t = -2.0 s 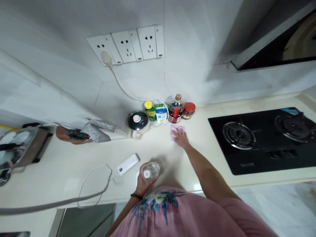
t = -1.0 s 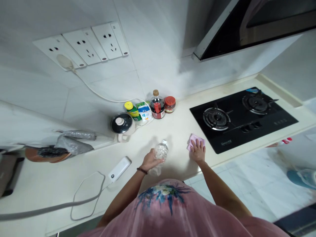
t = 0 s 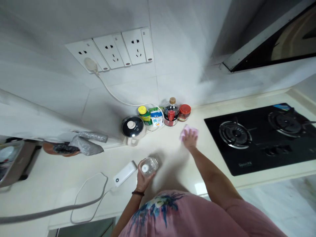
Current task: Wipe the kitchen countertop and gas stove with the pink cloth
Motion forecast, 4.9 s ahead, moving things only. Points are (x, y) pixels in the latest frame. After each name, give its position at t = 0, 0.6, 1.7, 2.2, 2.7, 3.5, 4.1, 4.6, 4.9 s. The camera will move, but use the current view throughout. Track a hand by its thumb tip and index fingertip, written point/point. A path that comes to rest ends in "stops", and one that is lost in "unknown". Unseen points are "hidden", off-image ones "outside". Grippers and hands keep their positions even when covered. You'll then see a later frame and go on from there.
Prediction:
pink cloth: (189, 134) (196, 130) (177, 156) (218, 165) (176, 178) (202, 148) (186, 169) (216, 170) (216, 170)
clear plastic bottle: (149, 166) (150, 166) (151, 161) (151, 159) (151, 159) (151, 159) (151, 159) (175, 143) (188, 134)
left hand: (154, 172)/(145, 159) (153, 170)/(145, 160) (151, 168)/(141, 157) (147, 170)/(141, 160) (144, 171)/(140, 162) (140, 175)/(135, 167) (152, 171)/(145, 159) unknown
right hand: (180, 136)/(182, 138) (192, 133)/(192, 127) (174, 163)/(172, 153) (214, 169)/(215, 160) (176, 190)/(172, 178) (196, 151)/(201, 144) (185, 179)/(181, 168) (210, 175)/(213, 166) (209, 176)/(212, 166)

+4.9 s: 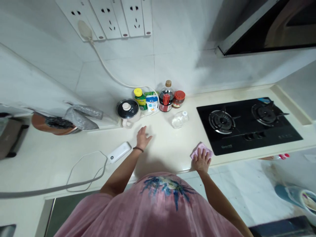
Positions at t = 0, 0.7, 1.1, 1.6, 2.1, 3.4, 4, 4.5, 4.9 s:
pink cloth: (201, 151) (158, 127) (159, 149) (179, 153) (192, 159) hidden (240, 141) (227, 142) (236, 141)
white power bank: (119, 152) (120, 151) (122, 150) (140, 147) (164, 149) (174, 145) (183, 148) (186, 152) (185, 152)
left hand: (151, 137)/(146, 126) (122, 157)/(118, 148) (125, 155)/(119, 148) (141, 152)/(137, 143) (163, 154)/(160, 144) (177, 148)/(171, 138) (187, 152)/(180, 144) (201, 153)/(196, 144) (202, 150)/(198, 142)
right hand: (195, 156)/(199, 149) (153, 134)/(154, 127) (158, 159)/(155, 152) (174, 159)/(176, 149) (192, 165)/(188, 157) unknown

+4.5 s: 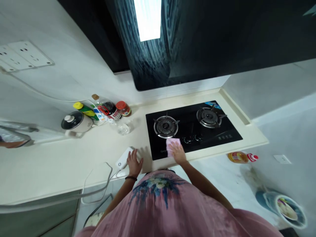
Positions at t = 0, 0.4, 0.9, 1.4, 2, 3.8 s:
pink cloth: (173, 146) (181, 144) (182, 148) (194, 149) (211, 150) (205, 145)
left hand: (140, 158)/(137, 150) (142, 155)/(141, 147) (144, 153)/(144, 157) (146, 155)/(144, 161) (149, 156)/(148, 162) (150, 155)/(151, 154)
right hand: (172, 151)/(169, 145) (177, 149)/(175, 142) (179, 154)/(177, 148) unknown

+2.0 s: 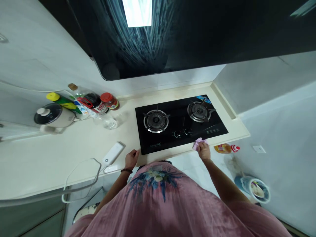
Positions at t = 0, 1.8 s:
pink cloth: (199, 144) (194, 139)
left hand: (138, 151)/(136, 157) (139, 150)/(140, 149)
right hand: (198, 146)/(196, 144) (192, 144)/(189, 137)

